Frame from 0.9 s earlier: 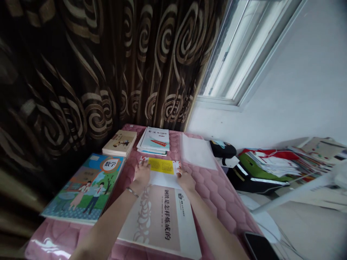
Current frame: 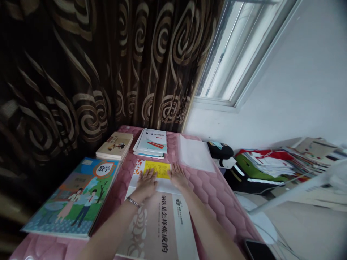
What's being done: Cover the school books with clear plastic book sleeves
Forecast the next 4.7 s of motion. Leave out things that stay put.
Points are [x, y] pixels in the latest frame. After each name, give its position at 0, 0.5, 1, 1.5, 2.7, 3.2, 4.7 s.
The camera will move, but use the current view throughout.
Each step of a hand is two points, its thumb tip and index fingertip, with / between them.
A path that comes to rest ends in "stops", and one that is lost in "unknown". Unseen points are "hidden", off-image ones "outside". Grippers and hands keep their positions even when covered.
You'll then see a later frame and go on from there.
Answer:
left hand: [156, 181]/[156, 173] [159, 169]/[158, 162] unknown
right hand: [169, 171]/[172, 164] [169, 171]/[172, 165] [169, 171]/[173, 164] [152, 169]/[155, 163] [168, 171]/[171, 165] [163, 170]/[166, 164] [163, 174]/[160, 167]

